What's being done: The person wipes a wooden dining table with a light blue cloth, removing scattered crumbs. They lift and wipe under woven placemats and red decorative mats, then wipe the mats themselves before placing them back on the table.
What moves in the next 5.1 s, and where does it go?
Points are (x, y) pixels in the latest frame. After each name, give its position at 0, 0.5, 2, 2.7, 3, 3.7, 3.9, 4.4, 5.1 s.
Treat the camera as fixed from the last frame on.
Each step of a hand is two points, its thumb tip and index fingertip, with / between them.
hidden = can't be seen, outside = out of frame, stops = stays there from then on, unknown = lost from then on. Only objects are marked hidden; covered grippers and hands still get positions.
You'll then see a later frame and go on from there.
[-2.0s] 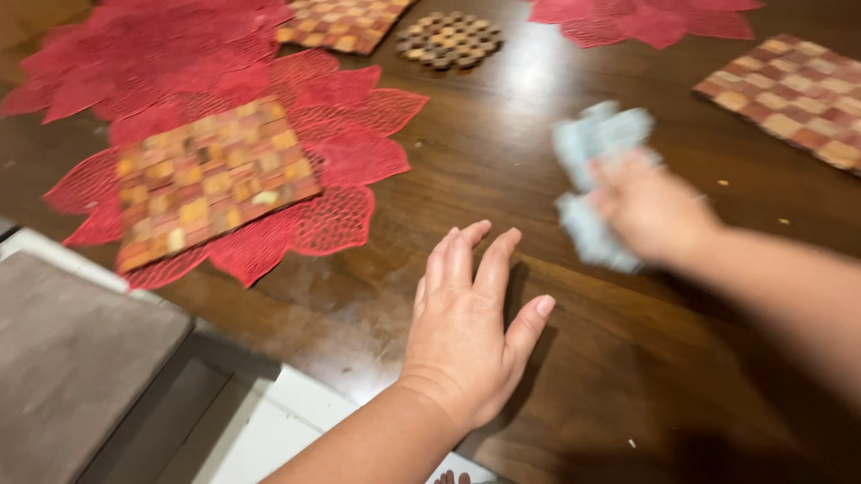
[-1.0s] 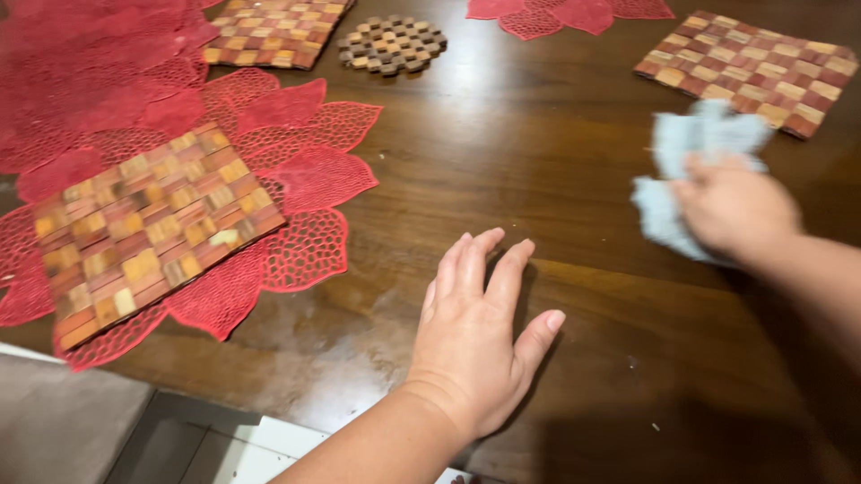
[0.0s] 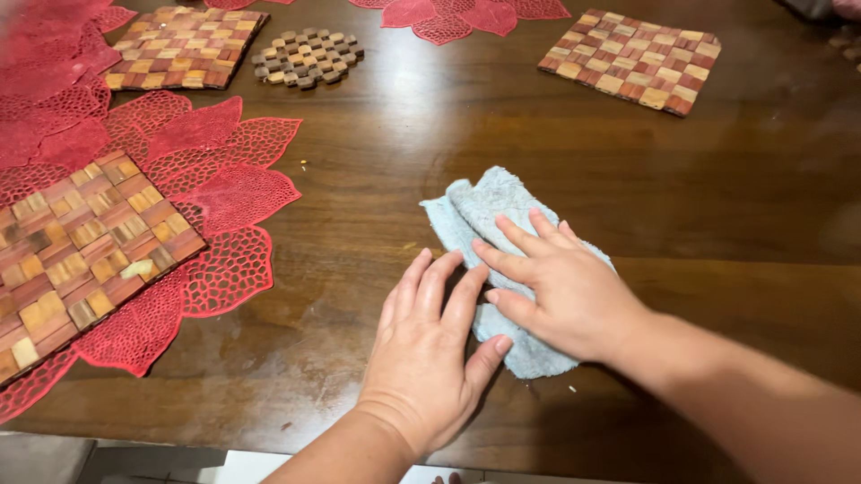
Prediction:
light blue cloth: (504, 255) outside (623, 175) outside (835, 323) (454, 209) (482, 162) (447, 321) (331, 406)
left hand: (502, 339)/(476, 265) (499, 334)/(472, 264) (488, 399)/(449, 313) (484, 389)/(455, 309) (483, 384)/(458, 303) (319, 393)/(286, 317) (289, 390)/(256, 316) (304, 354)/(285, 278) (288, 334)/(273, 259)
right hand: (512, 291)/(495, 244) outside (602, 197)/(611, 185) outside (851, 358)/(839, 299) (445, 247)/(460, 200) (451, 193)/(473, 166) (476, 383)/(476, 324) (298, 452)/(299, 392)

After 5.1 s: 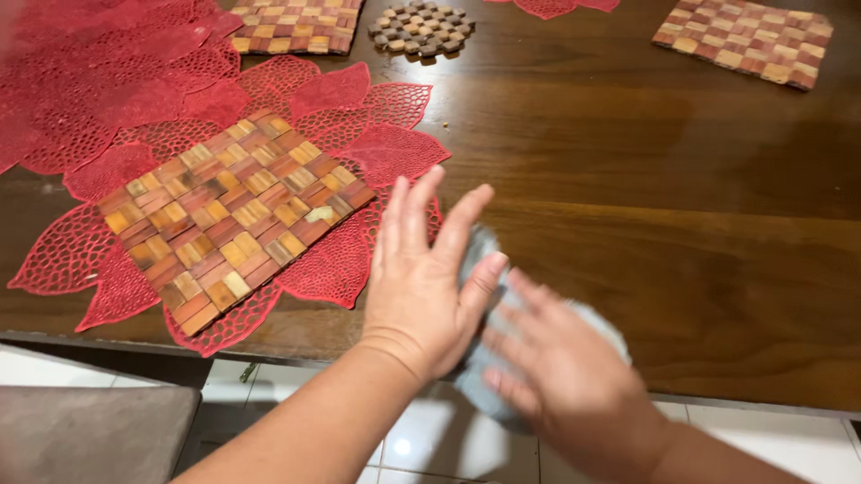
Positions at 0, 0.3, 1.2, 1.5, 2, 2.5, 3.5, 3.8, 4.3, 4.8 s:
light blue cloth: (518, 329) (558, 335) (686, 244) outside (651, 157) outside (856, 68) outside (729, 165) (713, 187)
red and tan checkered woven placemat: (744, 39) (744, 39) (744, 39) (744, 39) (744, 39) (744, 39) (724, 10) (755, 48) (772, 162) (768, 167)
left hand: (498, 257)/(479, 189) (455, 180)/(444, 179) (651, 180)/(613, 139) (647, 202)/(619, 148) (658, 190)/(620, 139) (748, 121)/(725, 92) (774, 37)/(766, 43) (757, 82)/(750, 88) (733, 262)/(737, 243) (731, 274)/(739, 250)
right hand: (493, 370)/(481, 320) (602, 266)/(533, 278) (646, 284)/(648, 204) (823, 265)/(829, 195) (631, 180)/(626, 134) outside outside outside (740, 188)/(711, 163) (723, 208)/(691, 178)

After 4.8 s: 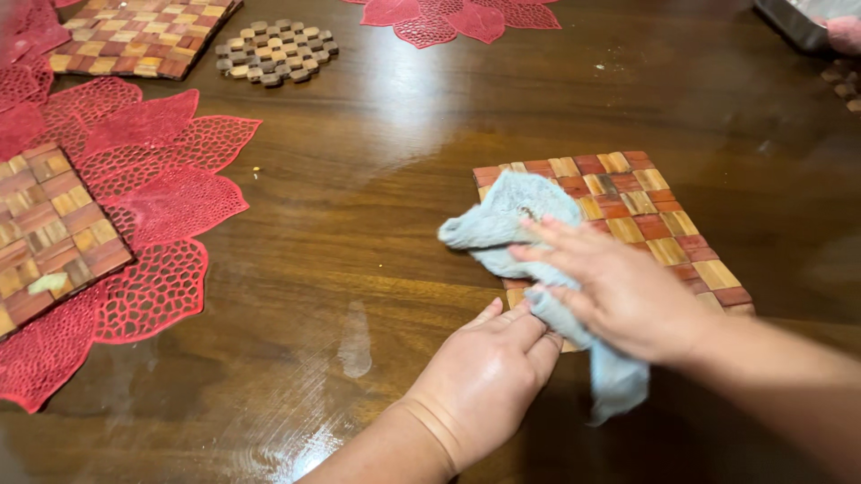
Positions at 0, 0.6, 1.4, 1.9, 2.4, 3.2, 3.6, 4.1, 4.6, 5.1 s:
light blue cloth: (545, 262) (531, 251) (610, 185) (588, 245) (582, 283) (592, 289) (583, 200) (651, 226) outside outside
red and tan checkered woven placemat: (605, 245) (613, 244) (627, 256) (621, 254) (633, 250) (633, 254) (595, 241) (587, 237) (589, 212) (620, 169)
left hand: (535, 375)/(553, 345) (539, 379)/(556, 348) (540, 369)/(552, 344) (538, 368)/(550, 340) (534, 362)/(554, 330) (534, 365)/(554, 333) (542, 366)/(557, 336) (561, 357)/(568, 303) (562, 290)/(561, 273) (484, 91)/(486, 112)
right hand: (553, 288)/(524, 248) (533, 288)/(510, 251) (597, 205)/(579, 168) (620, 280)/(580, 235) (600, 323)/(569, 268) (615, 317)/(580, 266) (576, 220)/(553, 184) (623, 197)/(582, 193) outside outside/(795, 120)

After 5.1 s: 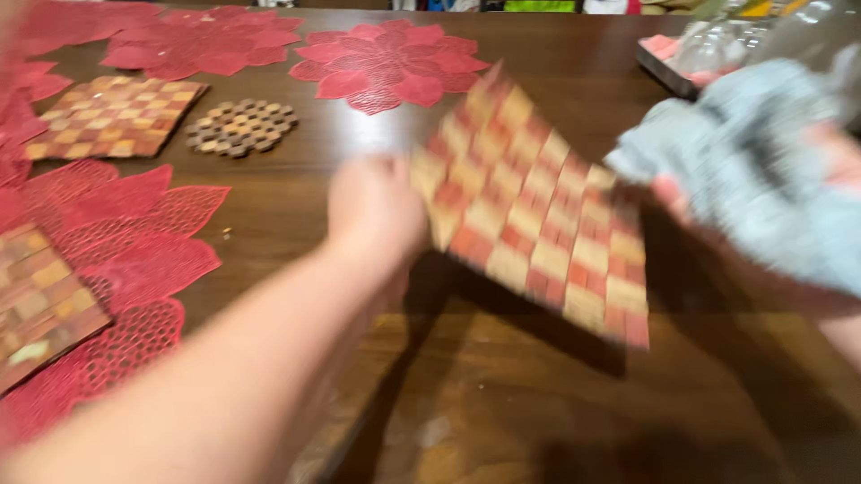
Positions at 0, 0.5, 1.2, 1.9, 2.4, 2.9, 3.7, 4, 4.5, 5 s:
light blue cloth: (760, 168) (436, 317) (447, 286) (439, 320) (597, 275) (722, 258) (715, 200) (555, 268) (693, 199) (695, 166)
red and tan checkered woven placemat: (535, 208) (479, 299) (472, 300) (474, 310) (479, 304) (459, 288) (392, 238) (383, 226) (393, 194) (415, 169)
left hand: (412, 152)/(417, 169) (394, 333)/(386, 312) (399, 335)/(394, 316) (397, 339)/(393, 318) (395, 315)/(390, 314) (374, 285)/(356, 263) (330, 256)/(325, 251) (318, 249)/(313, 236) (358, 230)/(332, 212) (380, 201)/(356, 183)
right hand: (730, 153)/(663, 162) (450, 352)/(420, 308) (485, 319)/(449, 287) (462, 357)/(421, 319) (594, 259)/(578, 248) (727, 222)/(711, 222) (670, 229)/(681, 184) (557, 317)/(529, 269) (639, 227)/(651, 185) (653, 183)/(669, 141)

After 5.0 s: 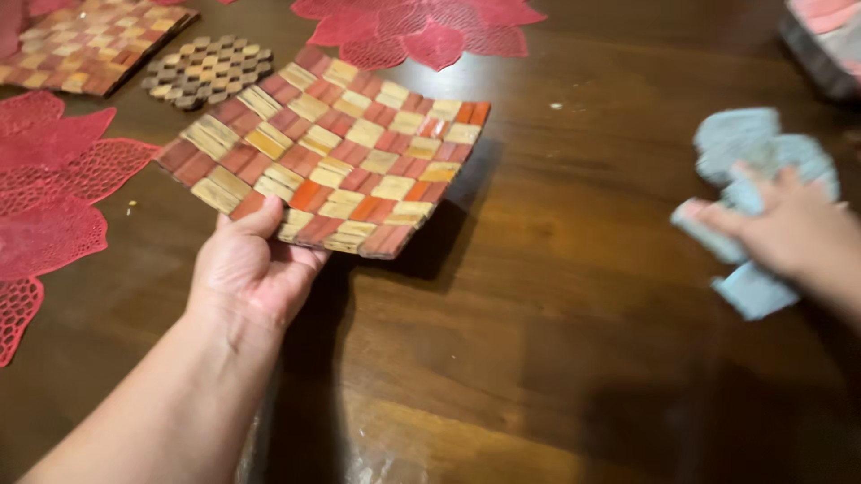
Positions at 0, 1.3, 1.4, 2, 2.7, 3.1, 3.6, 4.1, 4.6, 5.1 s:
light blue cloth: (756, 202) (584, 210) (617, 180) (410, 138) (760, 280) (791, 169) (580, 106) (490, 279) (756, 318) (679, 357)
red and tan checkered woven placemat: (334, 159) (263, 169) (275, 174) (207, 173) (383, 170) (447, 182) (405, 154) (424, 109) (592, 88) (701, 148)
left hand: (268, 195)/(253, 168) (190, 212)/(174, 185) (199, 216)/(185, 188) (118, 223)/(106, 196) (328, 197)/(319, 171) (389, 202)/(374, 178) (347, 179)/(335, 155) (374, 119)/(363, 94) (561, 38)/outside (725, 191)/(747, 177)
right hand: (685, 215)/(731, 158) (563, 220)/(564, 191) (594, 186)/(606, 168) (386, 169)/(394, 146) (719, 311)/(703, 271) (741, 167)/(774, 143) (559, 124)/(561, 98) (480, 308)/(463, 250) (721, 347)/(729, 286) (665, 482)/(657, 382)

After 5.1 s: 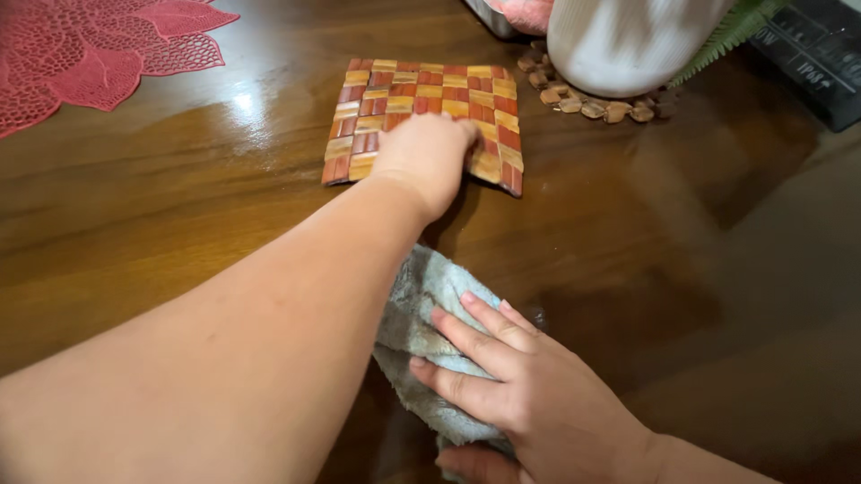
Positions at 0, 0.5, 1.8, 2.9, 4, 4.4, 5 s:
light blue cloth: (437, 336) (360, 294) outside hidden outside outside (482, 401)
red and tan checkered woven placemat: (426, 121) (414, 135) stops
left hand: (455, 156)/(471, 137) (287, 255)/(270, 199) unknown
right hand: (452, 465)/(424, 370) (326, 397)/(304, 292) outside unknown

